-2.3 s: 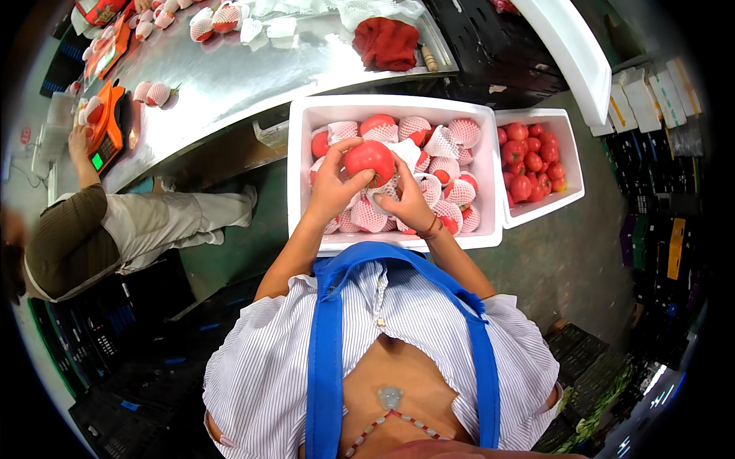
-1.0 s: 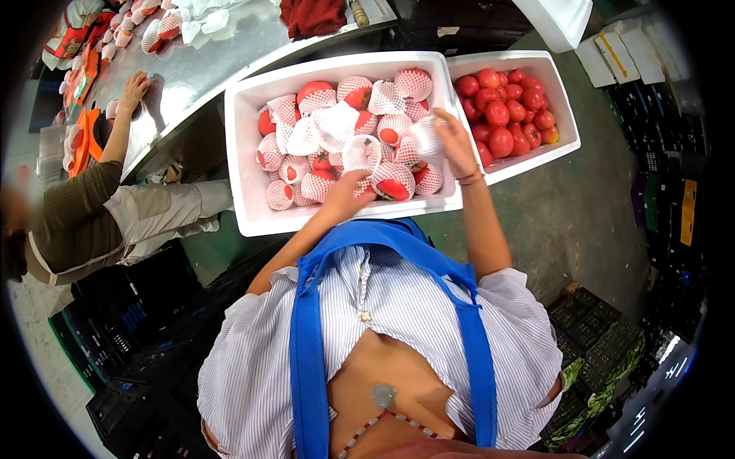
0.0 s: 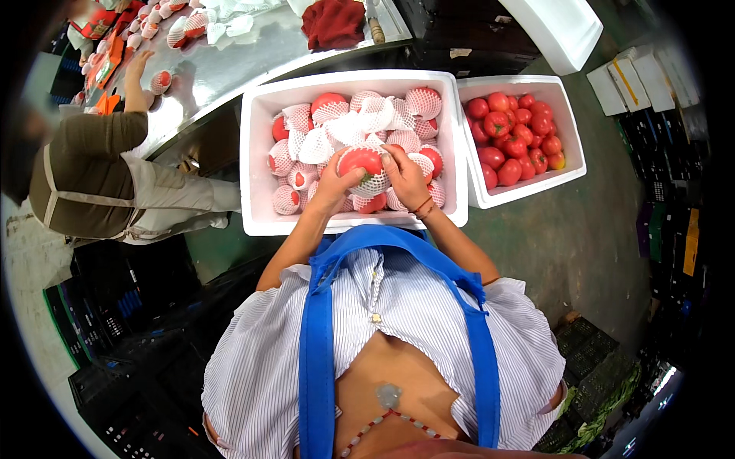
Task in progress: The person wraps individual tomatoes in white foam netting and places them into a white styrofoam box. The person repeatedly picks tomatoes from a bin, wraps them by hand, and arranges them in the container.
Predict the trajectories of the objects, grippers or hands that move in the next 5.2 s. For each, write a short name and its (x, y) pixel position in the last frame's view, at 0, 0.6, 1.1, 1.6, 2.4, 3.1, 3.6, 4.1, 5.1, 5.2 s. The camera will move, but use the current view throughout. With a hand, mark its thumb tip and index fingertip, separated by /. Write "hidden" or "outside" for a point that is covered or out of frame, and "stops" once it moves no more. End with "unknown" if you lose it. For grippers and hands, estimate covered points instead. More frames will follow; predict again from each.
red tomato: (361, 168) (347, 155) (353, 153) (335, 154) (332, 156) (311, 149) (297, 145) (288, 142) (512, 128) (498, 123)
white foam net sleeve: (370, 180) (358, 168) (364, 163) (435, 144) (368, 141) (345, 162) (329, 161) (317, 158) (495, 148) (492, 152)
left hand: (361, 170)/(354, 149) (324, 155)/(348, 144) (326, 156)/(357, 143) (311, 148)/(355, 136) (315, 153)/(356, 147) (281, 143)/(293, 129) (271, 151)/(273, 129) (257, 154)/(266, 126) (376, 185)/(379, 173) (396, 185)/(396, 165)
right hand: (386, 159)/(383, 150) (392, 145)/(378, 150) (392, 132)/(372, 133) (450, 131)/(429, 123) (350, 146)/(346, 119) (324, 119)/(315, 130) (300, 121)/(294, 120) (290, 119)/(288, 112) (514, 143)/(504, 130) (509, 144)/(500, 134)

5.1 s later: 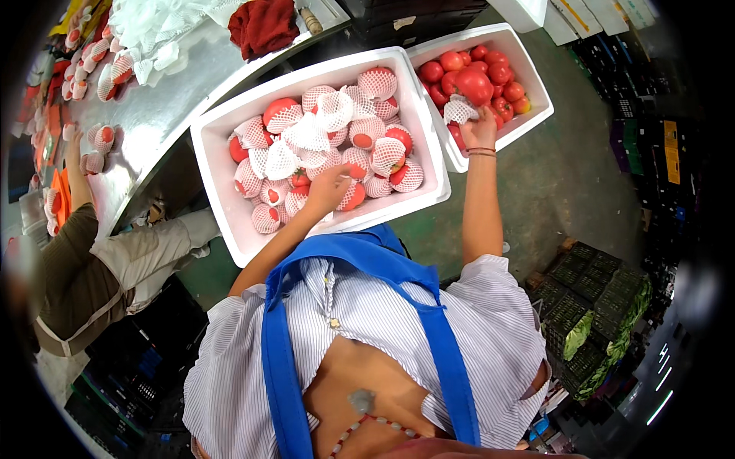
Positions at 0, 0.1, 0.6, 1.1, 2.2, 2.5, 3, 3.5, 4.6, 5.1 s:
red tomato: (473, 86) (457, 84) stops
white foam net sleeve: (459, 110) (458, 115) (411, 144) hidden hidden hidden hidden hidden hidden hidden
red tomato: (388, 157) (388, 157) (378, 153) (340, 148) (460, 79) (433, 75) stops
white foam net sleeve: (388, 155) (388, 155) (373, 155) (342, 176) (437, 114) (436, 124) (429, 129) hidden hidden hidden
red tomato: (405, 174) (405, 174) (405, 174) (405, 174) (405, 174) (407, 174) (392, 171) (352, 171) (313, 164) (327, 160)
white foam net sleeve: (405, 174) (405, 174) (405, 174) (405, 174) (405, 174) (407, 174) (390, 171) (351, 171) (369, 144) (359, 155)
left hand: (351, 180)/(350, 166) (371, 175)/(366, 154) (376, 155)/(369, 135) (315, 158)/(314, 148) (429, 113)/(423, 88) (401, 184)/(392, 160) (395, 170)/(390, 152) (322, 153)/(346, 153) (286, 157)/(318, 141) (297, 153)/(316, 134)
right hand: (479, 102)/(465, 91) (473, 104)/(463, 95) (410, 155)/(413, 137) (345, 149)/(338, 133) (452, 98)/(437, 89) (447, 118)/(446, 100) (437, 136)/(429, 121) (368, 155)/(367, 148) (394, 152)/(395, 143) (332, 165)/(331, 131)

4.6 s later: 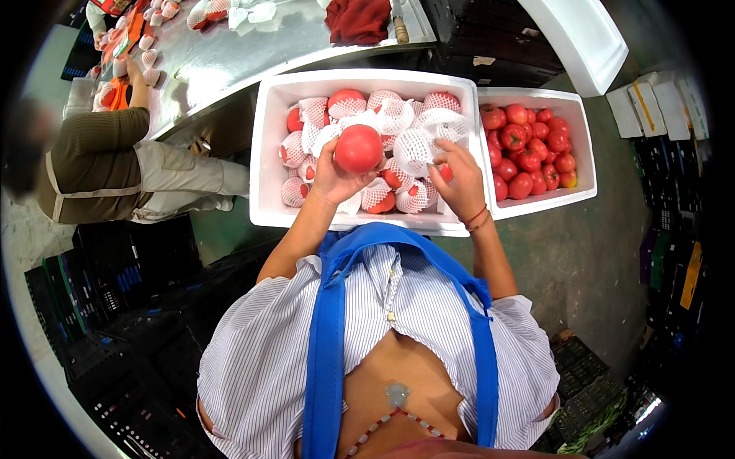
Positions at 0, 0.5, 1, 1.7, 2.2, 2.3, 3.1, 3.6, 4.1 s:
red tomato: (358, 149) (372, 148) (375, 150) (385, 141) (376, 143) (373, 140) (368, 175) (373, 191) (387, 156)
white foam net sleeve: (415, 151) (403, 155) (401, 167) (404, 168) (408, 175) (411, 166) (409, 148) (413, 165) (389, 153)
left hand: (337, 136)/(371, 135) (348, 136)/(371, 128) (349, 135)/(377, 135) (359, 131)/(380, 137) (364, 127)/(373, 126) (359, 125)/(373, 126) (338, 152)/(383, 156) (367, 176)/(384, 160) (369, 144)/(378, 135)
right hand: (435, 169)/(439, 161) (375, 156)/(386, 128) (395, 128)/(388, 130) (388, 151)/(387, 127) (392, 141)/(391, 130) (409, 131)/(400, 122) (413, 147)/(402, 112) (432, 172)/(420, 160) (396, 192)/(384, 180)

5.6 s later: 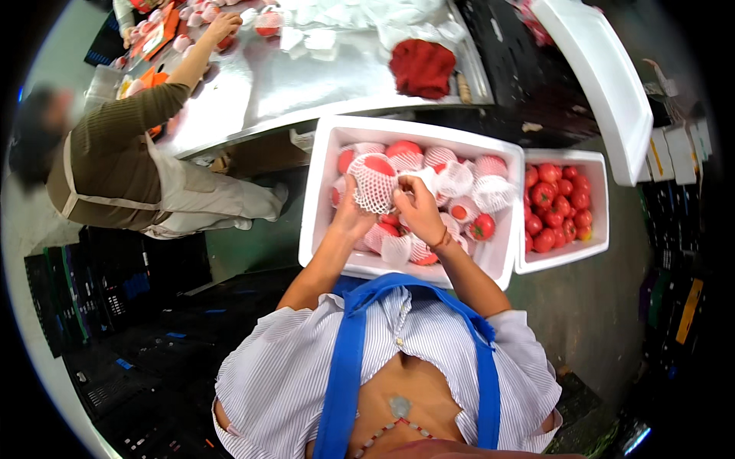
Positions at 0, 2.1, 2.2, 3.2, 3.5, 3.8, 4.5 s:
red tomato: hidden hidden hidden (456, 188) (451, 217) (446, 211) (442, 199)
white foam net sleeve: hidden hidden hidden (451, 184) (438, 214) (437, 219) (469, 203)
left hand: (342, 172)/(378, 167) (442, 189)/(446, 169) (451, 222)/(457, 203) (439, 176)/(447, 168) (423, 184)/(454, 210) (407, 189)/(434, 194) (412, 185)/(428, 177)
right hand: (393, 195)/(396, 180) (469, 190)/(478, 174) (470, 187)/(477, 169) (490, 217)/(494, 195) (455, 229)/(451, 185) (449, 226)/(456, 211) (462, 217)/(477, 176)

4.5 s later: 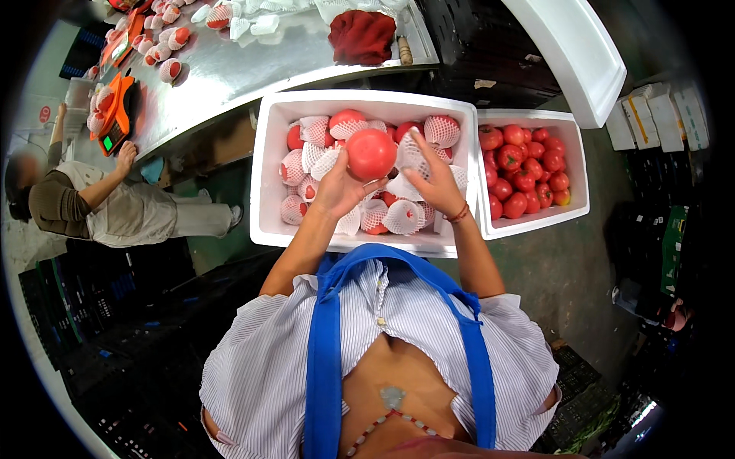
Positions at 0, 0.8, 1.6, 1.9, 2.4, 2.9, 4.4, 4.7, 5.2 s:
red tomato: (371, 154) (395, 154) (494, 163) (500, 160) (500, 160) (500, 160) (500, 160) (500, 160) hidden
white foam net sleeve: (411, 161) (427, 176) (477, 189) (461, 180) (409, 160) (414, 159) hidden hidden hidden
red tomato: (348, 125) (348, 125) (348, 125) (348, 125) (350, 127) (356, 135) (381, 153) (389, 151) (502, 154)
left hand: (345, 146)/(366, 139) (376, 158)/(370, 139) (371, 155)/(371, 153) (342, 127)/(329, 122) (362, 132)/(336, 115) (367, 151)/(340, 125) (373, 175)/(355, 118) (374, 157)/(364, 116) (360, 162)/(358, 152)
right hand: (405, 176)/(417, 131) (418, 161)/(395, 144) (511, 175)/(486, 160) (481, 167)/(470, 159) (397, 171)/(401, 152) (415, 163)/(425, 137) (376, 181)/(400, 126) (381, 178)/(405, 128) (487, 168)/(517, 149)

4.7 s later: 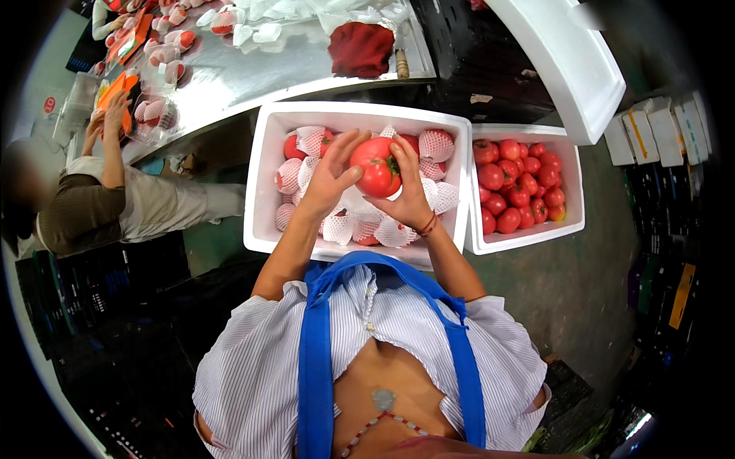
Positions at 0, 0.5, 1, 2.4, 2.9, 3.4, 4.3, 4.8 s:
red tomato: (377, 166) (493, 170) stops
red tomato: hidden (342, 160) (338, 158) (368, 167) (365, 160) (369, 163) (379, 165) (389, 166)
white foam net sleeve: hidden (345, 165) (340, 161) (367, 202) (403, 170) (397, 176) (391, 136) (400, 139)
left hand: (362, 172)/(355, 131) (353, 174)/(351, 164) (349, 156)/(343, 142) (347, 169)/(365, 167) (363, 184)/(357, 147) (375, 191)/(359, 144) (387, 191)/(371, 148) (377, 169)/(379, 147)
right hand: (371, 192)/(395, 143) (479, 183)/(510, 165) (471, 180)/(476, 167) (390, 199)/(386, 193) (396, 185)/(404, 157) (379, 179)/(388, 146) (388, 186)/(396, 138) (394, 188)/(406, 141)

